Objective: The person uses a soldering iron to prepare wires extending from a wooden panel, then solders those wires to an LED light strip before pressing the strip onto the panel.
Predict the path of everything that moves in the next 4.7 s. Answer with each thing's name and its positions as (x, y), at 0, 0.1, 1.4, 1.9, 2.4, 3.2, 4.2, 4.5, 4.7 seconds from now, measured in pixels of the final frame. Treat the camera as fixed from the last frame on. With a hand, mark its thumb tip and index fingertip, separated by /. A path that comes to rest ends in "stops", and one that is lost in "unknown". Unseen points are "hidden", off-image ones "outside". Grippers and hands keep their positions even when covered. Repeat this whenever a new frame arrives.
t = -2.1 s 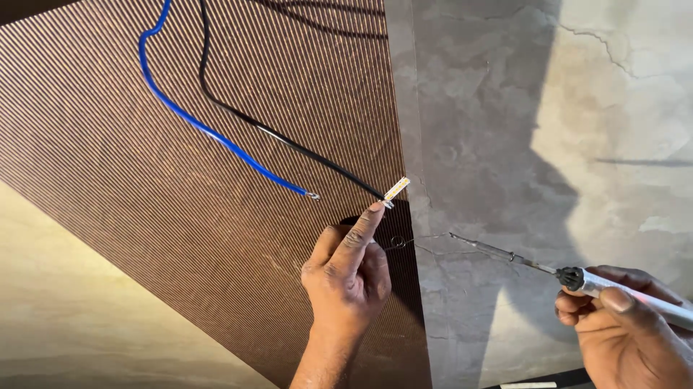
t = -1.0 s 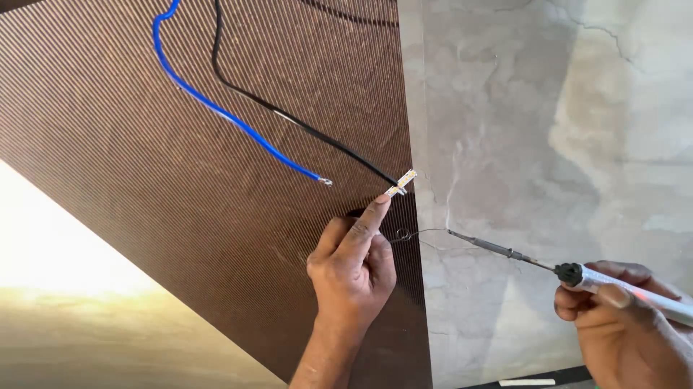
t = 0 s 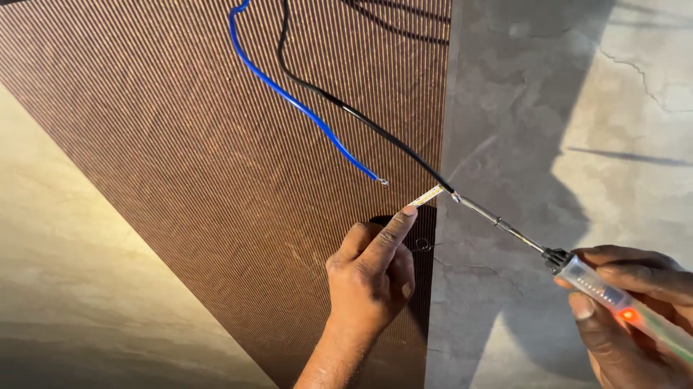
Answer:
LED light strip: (426, 197) (425, 197) (426, 201) (421, 211) stops
thin solder wire: (423, 245) (423, 245) (426, 250) (422, 256) (420, 255) (423, 254) (427, 261) stops
left hand: (399, 262)/(406, 209) (399, 263)/(406, 209) (401, 262)/(405, 214) (391, 251)/(404, 218) stops
right hand: (579, 293)/(611, 264) (578, 294)/(610, 265) (587, 289)/(617, 268) (563, 288)/(574, 276) (563, 287)/(575, 276) (578, 277)/(590, 265) (569, 279)/(585, 274) (566, 292)/(586, 274) (569, 290)/(583, 275)

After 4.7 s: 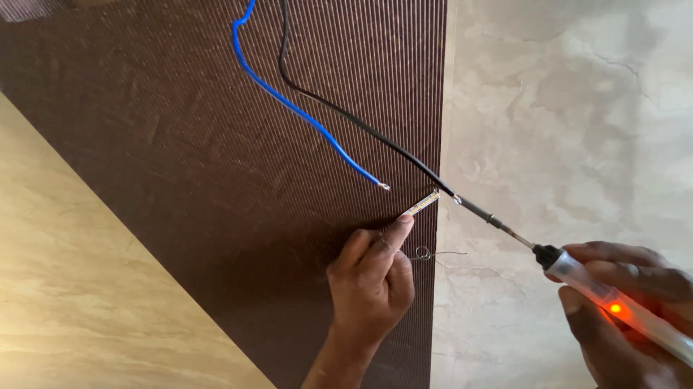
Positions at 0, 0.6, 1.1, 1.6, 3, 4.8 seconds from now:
soldering iron: (548, 257) (557, 262) (561, 261) (562, 260) (556, 259) hidden
LED light strip: (421, 204) (422, 203) (424, 202) (421, 203) (424, 200) (286, 239)
thin solder wire: (422, 254) (424, 252) (424, 252) (422, 251) (425, 250) (325, 254)
left hand: (392, 244)/(403, 214) (393, 245)/(404, 212) (393, 243)/(405, 211) (391, 243)/(401, 211) (393, 243)/(404, 210) (306, 279)/(275, 256)

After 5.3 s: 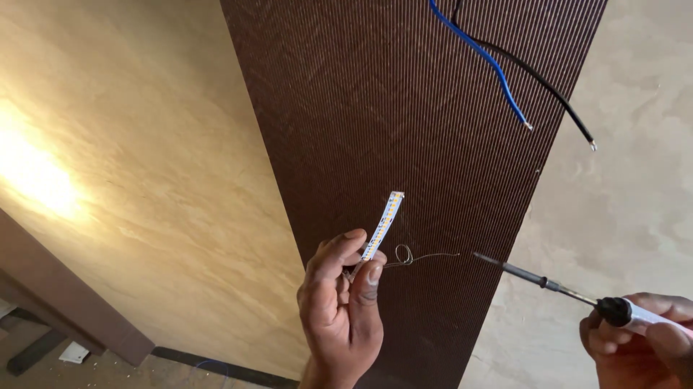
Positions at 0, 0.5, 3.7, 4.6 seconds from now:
soldering iron: hidden (609, 325) hidden (560, 51)
LED light strip: (382, 227) (393, 230) (399, 148) (403, 151)
left hand: (375, 265)/(357, 232) (384, 271)/(368, 238) (400, 186)/(395, 181) (391, 171)/(391, 163)

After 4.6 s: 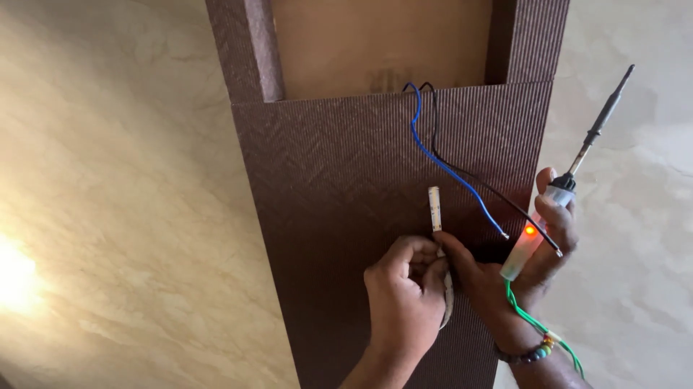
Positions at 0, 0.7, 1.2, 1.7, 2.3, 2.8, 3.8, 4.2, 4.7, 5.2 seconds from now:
soldering iron: (563, 186) (561, 211) (582, 236) (606, 243) (610, 256) (604, 256) (606, 258) (612, 257) (614, 257) (613, 250)
LED light strip: (440, 249) (449, 299) (461, 304) (480, 309) (486, 325) (483, 321) (483, 326) (489, 322) (492, 319) (492, 315)
blue wire: (439, 162) (420, 171) (424, 167) (477, 159) (458, 163) (453, 167) (456, 175) (461, 174) (464, 174) (478, 173)
left hand: (439, 258)/(440, 251) (460, 214)/(442, 200) (460, 216)/(451, 205) (468, 244)/(470, 207) (476, 250)/(479, 201) (477, 236)/(484, 213) (483, 233)/(473, 229) (486, 246)/(486, 236) (487, 242)/(488, 228) (492, 283)/(489, 229)
right hand: (457, 264)/(449, 232) (470, 300)/(515, 289) (467, 270)/(559, 248) (477, 285)/(586, 253) (483, 304)/(595, 279) (480, 303)/(588, 278) (480, 307)/(590, 279) (486, 301)/(601, 277) (488, 300)/(598, 275) (487, 299)/(593, 269)

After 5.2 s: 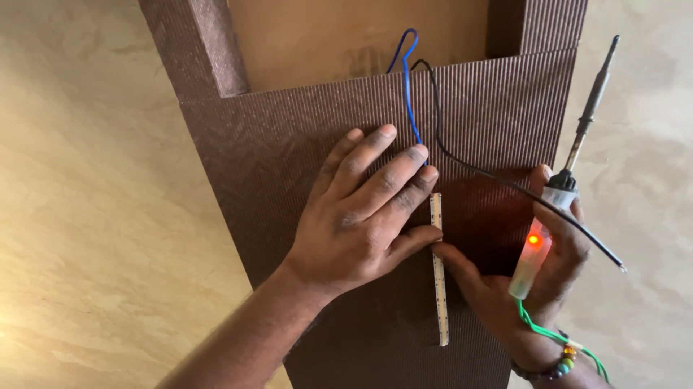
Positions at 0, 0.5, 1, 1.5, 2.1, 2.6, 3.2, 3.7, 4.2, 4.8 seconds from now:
soldering iron: (562, 184) (566, 185) (563, 186) (553, 186) (550, 193) (554, 191) (566, 195) hidden hidden (573, 284)
blue wire: (410, 110) (423, 113) (392, 115) (347, 127) (358, 129) (360, 124) (372, 125) (377, 125) (380, 120) (383, 118)
left hand: (437, 236)/(430, 177) (445, 240)/(438, 181) (434, 185)/(424, 181) (424, 194)/(418, 187) (426, 195)/(420, 186) (424, 192)/(419, 180) (448, 242)/(432, 179) (450, 246)/(437, 178) (455, 243)/(443, 176) (457, 239)/(444, 173)
right hand: (435, 251)/(542, 209) (446, 247)/(548, 208) (441, 252)/(545, 208) (436, 250)/(529, 200) (437, 256)/(538, 207) (435, 255)/(539, 211) (443, 256)/(548, 210) (573, 308)/(630, 281) unknown

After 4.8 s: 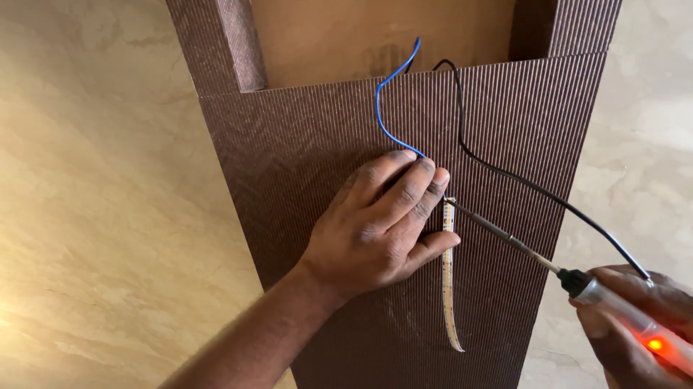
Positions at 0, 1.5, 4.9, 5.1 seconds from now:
soldering iron: (576, 284) (579, 296) outside outside
LED light strip: (447, 277) (454, 279) (450, 261) (447, 263)
blue wire: (380, 121) (406, 116) (383, 99) (376, 101)
black wire: (522, 179) (522, 179) (515, 161) (516, 162)
left hand: (456, 239)/(441, 174) (462, 242)/(454, 173) (454, 226)/(446, 161) (449, 225)/(443, 161)
right hand: (573, 299)/(591, 274) (585, 316)/(609, 286) (612, 272)/(650, 245) (599, 253)/(645, 221)

